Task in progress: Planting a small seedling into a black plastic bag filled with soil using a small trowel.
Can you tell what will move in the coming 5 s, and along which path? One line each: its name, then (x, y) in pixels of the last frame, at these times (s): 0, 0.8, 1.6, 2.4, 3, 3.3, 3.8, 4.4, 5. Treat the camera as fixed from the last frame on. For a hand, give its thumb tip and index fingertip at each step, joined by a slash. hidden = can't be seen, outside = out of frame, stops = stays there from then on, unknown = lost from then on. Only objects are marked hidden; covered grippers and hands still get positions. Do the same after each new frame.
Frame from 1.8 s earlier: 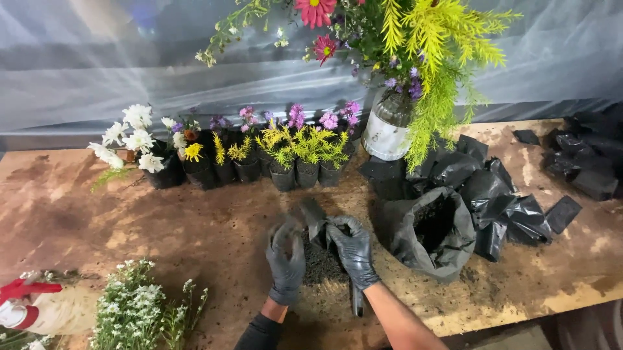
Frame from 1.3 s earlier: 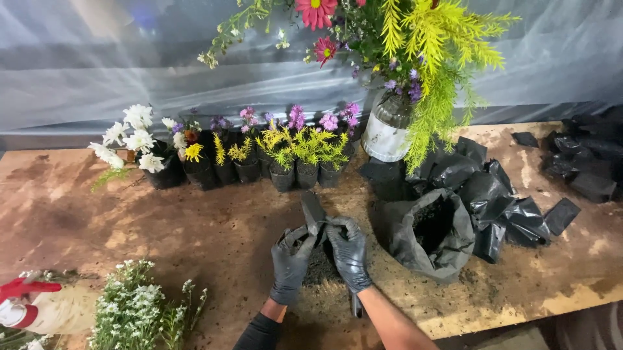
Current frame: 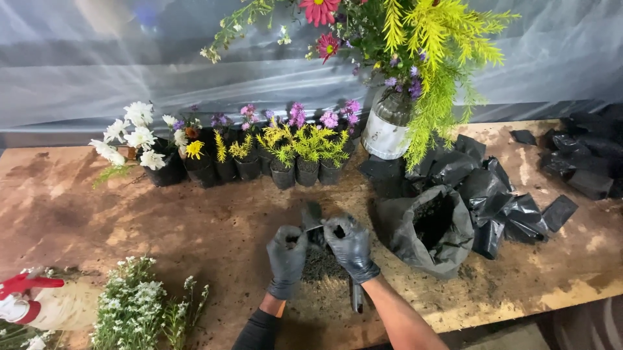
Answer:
left hand: (304, 234)/(301, 235) (298, 234)/(296, 224) (314, 234)/(310, 228) (295, 232)/(295, 223) (300, 228)/(289, 223) (290, 229)/(287, 224) (294, 228)/(290, 218) (292, 232)/(292, 223) (300, 235)/(302, 233)
right hand: (325, 225)/(325, 227) (332, 217)/(329, 211) (325, 218)/(322, 212) (318, 227)/(312, 224) (318, 224)/(315, 223) (319, 222)/(317, 223) (307, 236)/(308, 229) (310, 225)/(311, 221) (324, 233)/(318, 234)

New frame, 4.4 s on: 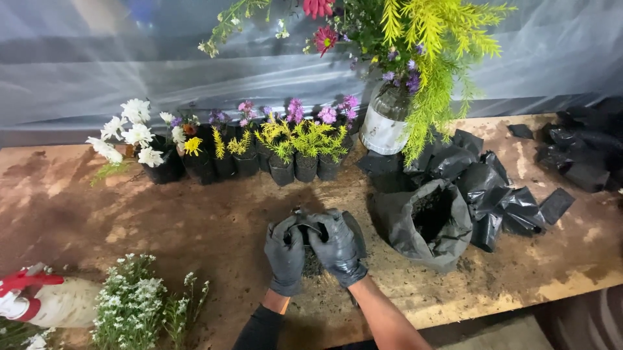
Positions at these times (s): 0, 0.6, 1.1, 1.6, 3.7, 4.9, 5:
small black plastic planting bag: (303, 222) (305, 222) (307, 229) (295, 229) (291, 241) stops
small metal garden trowel: (357, 247) (357, 247) (357, 247) (357, 247) (357, 247) (379, 249) (376, 245)
left hand: (292, 228)/(291, 220) (299, 231)/(302, 229) (286, 232)/(289, 228) (284, 227)/(282, 229) (303, 248)/(267, 219) (310, 252)/(275, 223) (308, 252)/(275, 223)
right hand: (310, 221)/(311, 217) (324, 229)/(318, 230) (330, 206)/(327, 204) (336, 204)/(337, 195) (353, 260)/(358, 238) (372, 261)/(366, 247) (378, 251)/(371, 240)

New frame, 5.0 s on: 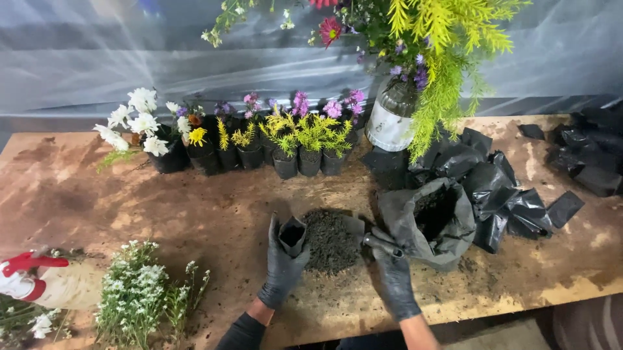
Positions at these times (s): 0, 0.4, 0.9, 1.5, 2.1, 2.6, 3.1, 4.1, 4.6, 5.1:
small black plastic planting bag: (292, 236) (296, 237) (293, 239) (290, 237) (305, 228) (293, 236) (303, 236) (294, 231) (296, 232) (301, 233)
small metal garden trowel: (368, 239) (366, 233) (341, 218) (361, 219) (353, 235) (359, 232) (327, 221) (319, 224) (387, 264) (353, 251)
left hand: (307, 245)/(275, 215) (307, 245)/(270, 215) (302, 251)/(274, 213) (304, 245)/(271, 214) (313, 240)/(286, 210) (312, 243)/(277, 207) (317, 243)/(291, 211) (312, 235)/(290, 208) (308, 249)/(279, 208) (306, 253)/(286, 208)
right hand: (377, 247)/(370, 235) (384, 233)/(383, 223) (345, 220)/(349, 210) (393, 222)/(396, 212) (361, 241)/(366, 238) (380, 228)/(385, 224) (356, 194)/(358, 199) (309, 217)/(317, 211) (397, 280)/(400, 274) (372, 256)/(368, 248)

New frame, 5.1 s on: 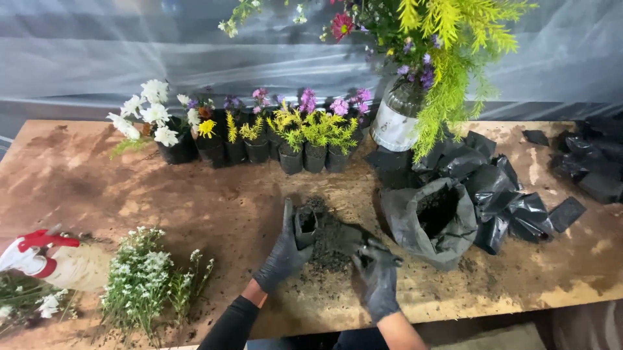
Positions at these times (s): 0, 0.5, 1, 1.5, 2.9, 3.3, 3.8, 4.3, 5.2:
small black plastic planting bag: (306, 227) (302, 230) (299, 228) (296, 225) (302, 220) (302, 216) (300, 223) (303, 221) (295, 220)
small metal garden trowel: (356, 244) (352, 215) (336, 221) (379, 252) (332, 207) (334, 195) (343, 203) (341, 205) (362, 209)
left hand: (309, 247)/(291, 201) (316, 240)/(287, 206) (309, 226)/(293, 205) (314, 234)/(298, 211) (319, 235)/(297, 202) (317, 228)/(295, 199) (312, 226)/(293, 208) (320, 236)/(291, 201) (313, 231)/(292, 202)
right hand: (374, 251)/(371, 244) (369, 209)/(378, 212) (324, 224)/(327, 225) (404, 243)/(404, 230) (331, 185)/(345, 188) (334, 191)/(346, 198) (350, 195)/(356, 196) (353, 198)/(359, 199) (376, 204)/(388, 205)

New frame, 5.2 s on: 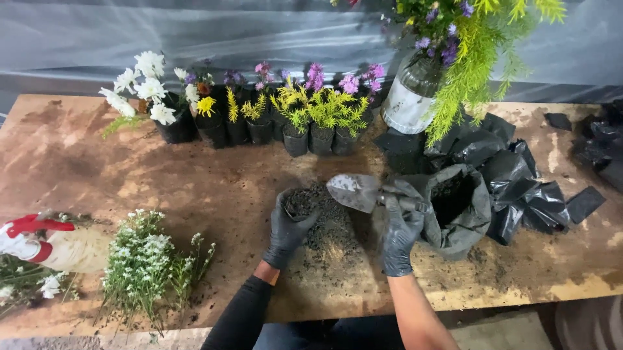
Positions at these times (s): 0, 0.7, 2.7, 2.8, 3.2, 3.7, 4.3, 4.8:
small metal garden trowel: (371, 195) (377, 221) (367, 178) (364, 181) (355, 191) (381, 191) (369, 199) (343, 207)
right hand: (385, 191)/(398, 192) (393, 229)/(406, 222) (422, 184)/(414, 185) (391, 189)/(400, 182) (379, 199)/(390, 188) (399, 209)/(412, 203) (412, 210)/(401, 195) (348, 184)/(353, 185)

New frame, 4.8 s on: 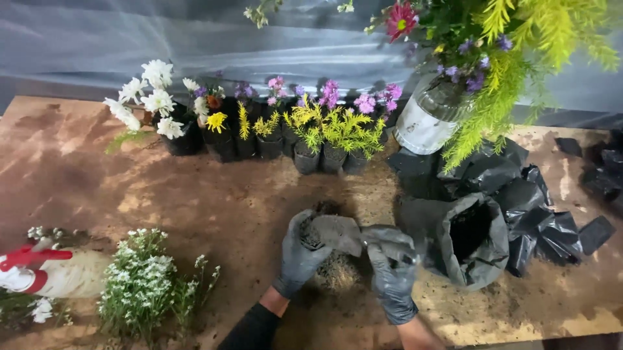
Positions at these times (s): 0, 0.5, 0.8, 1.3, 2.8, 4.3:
small metal garden trowel: (356, 239) (379, 238) (375, 248) stops
left hand: (331, 242)/(309, 212) (322, 242)/(314, 225) (334, 243)/(309, 212) (326, 248)/(313, 219) (331, 241)/(309, 217) (299, 235)/(306, 226)
right hand: (360, 212)/(366, 213) (402, 244)/(407, 234) (380, 270)/(370, 263) (332, 255)/(324, 214) (331, 255)/(315, 225) (334, 258)/(324, 222)

